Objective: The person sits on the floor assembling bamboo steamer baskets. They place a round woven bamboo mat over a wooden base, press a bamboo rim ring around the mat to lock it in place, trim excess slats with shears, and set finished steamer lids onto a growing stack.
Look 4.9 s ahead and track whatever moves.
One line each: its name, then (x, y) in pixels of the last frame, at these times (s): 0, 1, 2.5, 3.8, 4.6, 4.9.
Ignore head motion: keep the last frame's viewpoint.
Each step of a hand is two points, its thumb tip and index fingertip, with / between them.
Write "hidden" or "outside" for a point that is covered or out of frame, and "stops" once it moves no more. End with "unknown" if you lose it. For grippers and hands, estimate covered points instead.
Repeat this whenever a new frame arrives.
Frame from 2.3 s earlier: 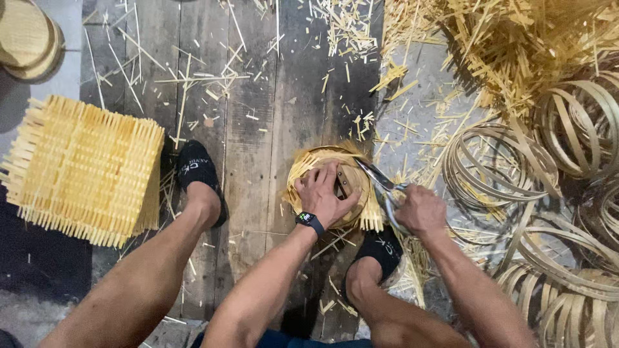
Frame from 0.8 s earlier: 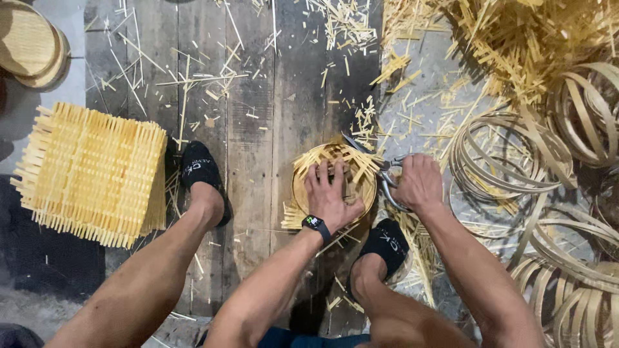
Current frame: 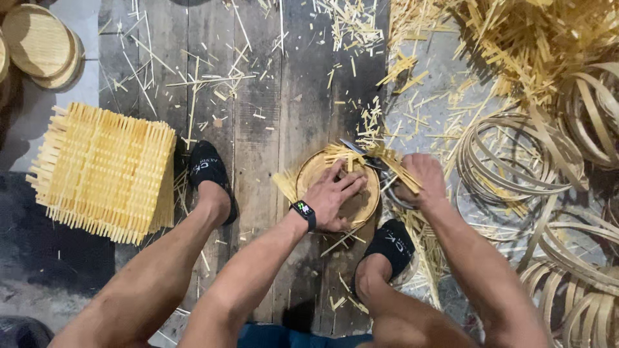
metal shears with grey-green handles: (379, 162) (393, 167) (411, 162) (423, 170) stops
round wooden base with block handle: (339, 189) (337, 185) (337, 191) (345, 202) (336, 200) (335, 196)
round woven bamboo steamer lid: (337, 188) (337, 183) (337, 190) (350, 197) (339, 202) (341, 201)
left hand: (344, 223)/(363, 179) (345, 216)/(359, 179) (334, 227)/(364, 186) (362, 156)/(356, 155) (312, 174)/(304, 173) (303, 195)/(315, 195)
right hand: (402, 187)/(412, 169) (404, 181)/(421, 168) (419, 175)/(430, 172) (378, 184)/(382, 185) (373, 199)/(373, 203) (368, 210)/(367, 216)

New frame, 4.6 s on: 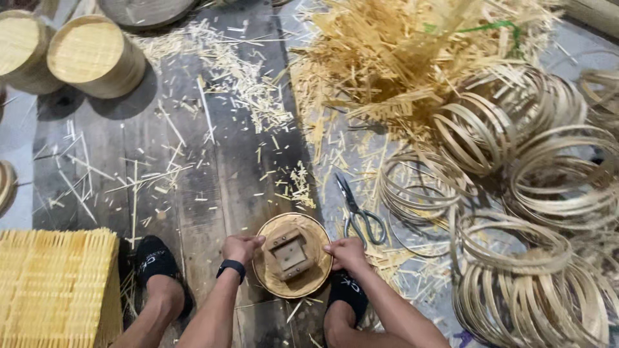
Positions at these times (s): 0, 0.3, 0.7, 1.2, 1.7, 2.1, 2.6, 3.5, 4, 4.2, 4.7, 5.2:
round wooden base with block handle: (291, 255) (288, 251) (288, 252) (287, 248) (312, 220) (319, 220) (317, 233) (346, 234) (297, 235) (287, 232) (284, 232) hidden
round woven bamboo steamer lid: (291, 255) (292, 255) (293, 257) (287, 254) (292, 214) (300, 211) (278, 227) (206, 132) (167, 51) stops
woven bamboo mat: (50, 288) (50, 288) (50, 288) (50, 288) (50, 288) (50, 288) (50, 288) (50, 288) (50, 288) (50, 288) (1, 281) (283, 230)
left hand: (263, 237)/(256, 238) (258, 259)/(271, 256) (273, 269)/(281, 264) (269, 267)/(269, 264) (276, 230)/(270, 217) (287, 205)/(289, 197) (260, 216)/(265, 219) (223, 195)/(223, 191) (260, 233)/(255, 227) (182, 227)/(166, 217) (34, 264)/(33, 258) (287, 281)/(283, 263)
right hand: (324, 244)/(325, 248) (321, 256)/(322, 262) (319, 255)/(318, 257) (306, 254)/(332, 224) (303, 236)/(332, 212) (305, 235)/(338, 213) (320, 241)/(320, 221) (363, 240)/(354, 227) (327, 227)/(321, 229) (314, 236)/(309, 237) (326, 231)/(320, 237) (318, 230)/(318, 217)

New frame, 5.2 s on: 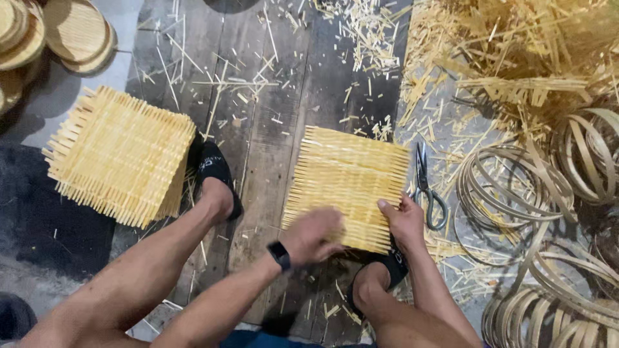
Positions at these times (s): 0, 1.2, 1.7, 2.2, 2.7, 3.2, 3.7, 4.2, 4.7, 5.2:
bamboo rim ring: hidden (584, 262) (397, 155) (409, 265) (394, 125) (368, 150) (359, 155) (347, 185) (350, 186) (355, 185)
left hand: (333, 238)/(336, 221) (362, 173)/(362, 152) (375, 148)/(389, 146) (374, 107)/(360, 172) (300, 98)/(314, 115) (291, 111)/(299, 135) (291, 132)/(300, 141) (307, 175)/(303, 167) (309, 177)/(304, 172) (314, 175)/(312, 168)
right hand: (379, 202)/(382, 190) outside (403, 233)/(427, 177) (379, 179)/(379, 173) (512, 124)/(465, 139) (463, 142)/(434, 157) (420, 166)/(421, 155) (390, 188)/(395, 183) (394, 190)/(401, 187) (398, 190)/(403, 187)

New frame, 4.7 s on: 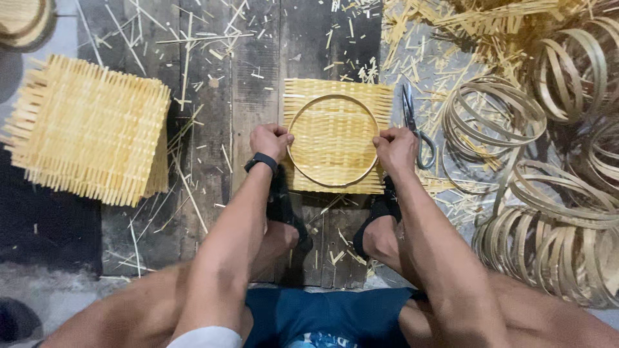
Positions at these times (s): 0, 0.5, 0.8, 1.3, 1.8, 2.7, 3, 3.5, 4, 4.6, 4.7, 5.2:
woven bamboo mat: (337, 136) (337, 136) (337, 136) (337, 136) (343, 138) (353, 151) (353, 152) (347, 162) (337, 156) (335, 151) (335, 152) (364, 122)
bamboo rim ring: (334, 140) (339, 138) (334, 144) (333, 150) (342, 153) (337, 162) (337, 161) (333, 167) (332, 163) (333, 163) (332, 162) (355, 123)
left hand: (292, 136)/(286, 131) (296, 133)/(293, 126) (293, 139)/(290, 132) (292, 144)/(288, 140) (336, 109)/(336, 104) (332, 113)/(332, 110) (336, 112)/(338, 107) (333, 115)/(331, 115) (333, 109)/(325, 119) (325, 112)/(312, 131) (325, 108)/(316, 126) (340, 131)/(334, 114)
right hand: (377, 138)/(384, 134) (381, 137)/(386, 134) (374, 144)/(380, 140) (376, 148)/(380, 145) (312, 199)/(317, 156) (303, 191)/(307, 170) (301, 191)/(303, 173) (349, 127)/(346, 116) (354, 124)/(354, 128) (357, 113)/(348, 136) (355, 113)/(345, 135) (469, 153)/(476, 156)

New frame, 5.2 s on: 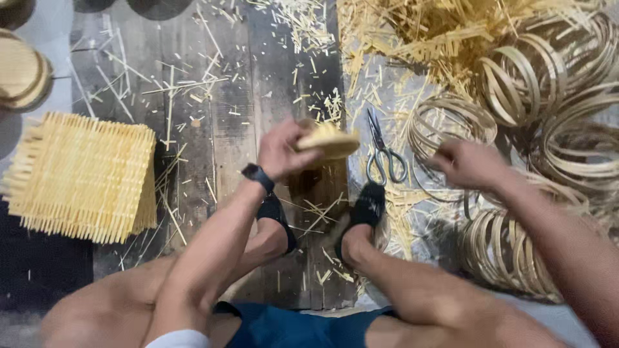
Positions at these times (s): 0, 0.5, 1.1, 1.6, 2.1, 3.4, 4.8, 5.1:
metal shears with grey-green handles: (380, 149) (374, 152) (385, 153) (369, 174) (372, 175) (361, 160) stops
round wooden base with block handle: (325, 152) (303, 166) (309, 174) (308, 174) (320, 167) (323, 181) (314, 180) (311, 181)
woven bamboo mat: (326, 141) (300, 166) (305, 175) (306, 177) (318, 171) (317, 179) (313, 180) (309, 182)
bamboo rim ring: (326, 144) (300, 166) (305, 175) (306, 176) (318, 170) (318, 179) (313, 179) (309, 181)
left hand: (314, 153)/(307, 138) (320, 182)/(279, 147) (312, 197)/(306, 147) (325, 195)/(303, 148) (345, 176)/(315, 143) (321, 209)/(336, 166) (323, 213)/(331, 175) (317, 210)/(337, 177)
right hand: (432, 161)/(441, 163) (368, 174)/(387, 157) (373, 172)/(377, 183) (357, 187)/(368, 197) (380, 189)/(392, 184) (372, 174)/(388, 163) (372, 172)/(389, 167) (372, 167)/(379, 163)

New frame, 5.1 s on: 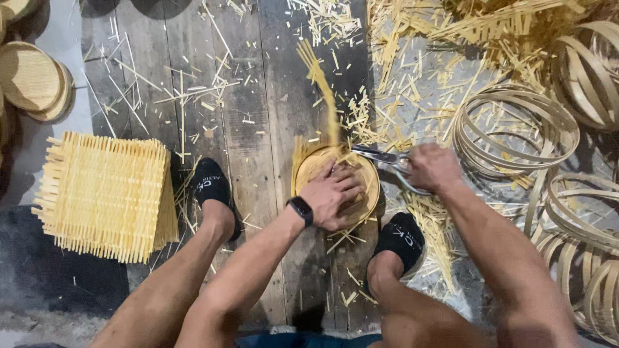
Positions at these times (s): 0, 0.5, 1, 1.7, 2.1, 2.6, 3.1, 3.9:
metal shears with grey-green handles: (395, 159) (398, 161) (392, 160) (403, 159) (423, 145) stops
round wooden base with block handle: (337, 186) (339, 184) (340, 185) (336, 187) (336, 193) (347, 204) (345, 201) (347, 178)
woven bamboo mat: (335, 186) (338, 184) (340, 184) (336, 188) (337, 190) (350, 201) (345, 198) (347, 178)
bamboo rim ring: (335, 186) (338, 184) (340, 184) (336, 188) (337, 190) (350, 201) (345, 198) (347, 178)
left hand: (344, 217)/(366, 181) (355, 203)/(347, 158) (345, 214)/(363, 175) (356, 214)/(358, 171) (324, 149)/(317, 147) (352, 156)/(342, 155) (314, 184)/(307, 178) (327, 204)/(332, 199)
right hand: (409, 164)/(417, 159) (411, 167)/(420, 156) (405, 173)/(422, 158) (416, 172)/(426, 161) (409, 179)/(430, 159) (372, 179)/(379, 176) (381, 195)/(381, 191) (373, 200)/(371, 205)

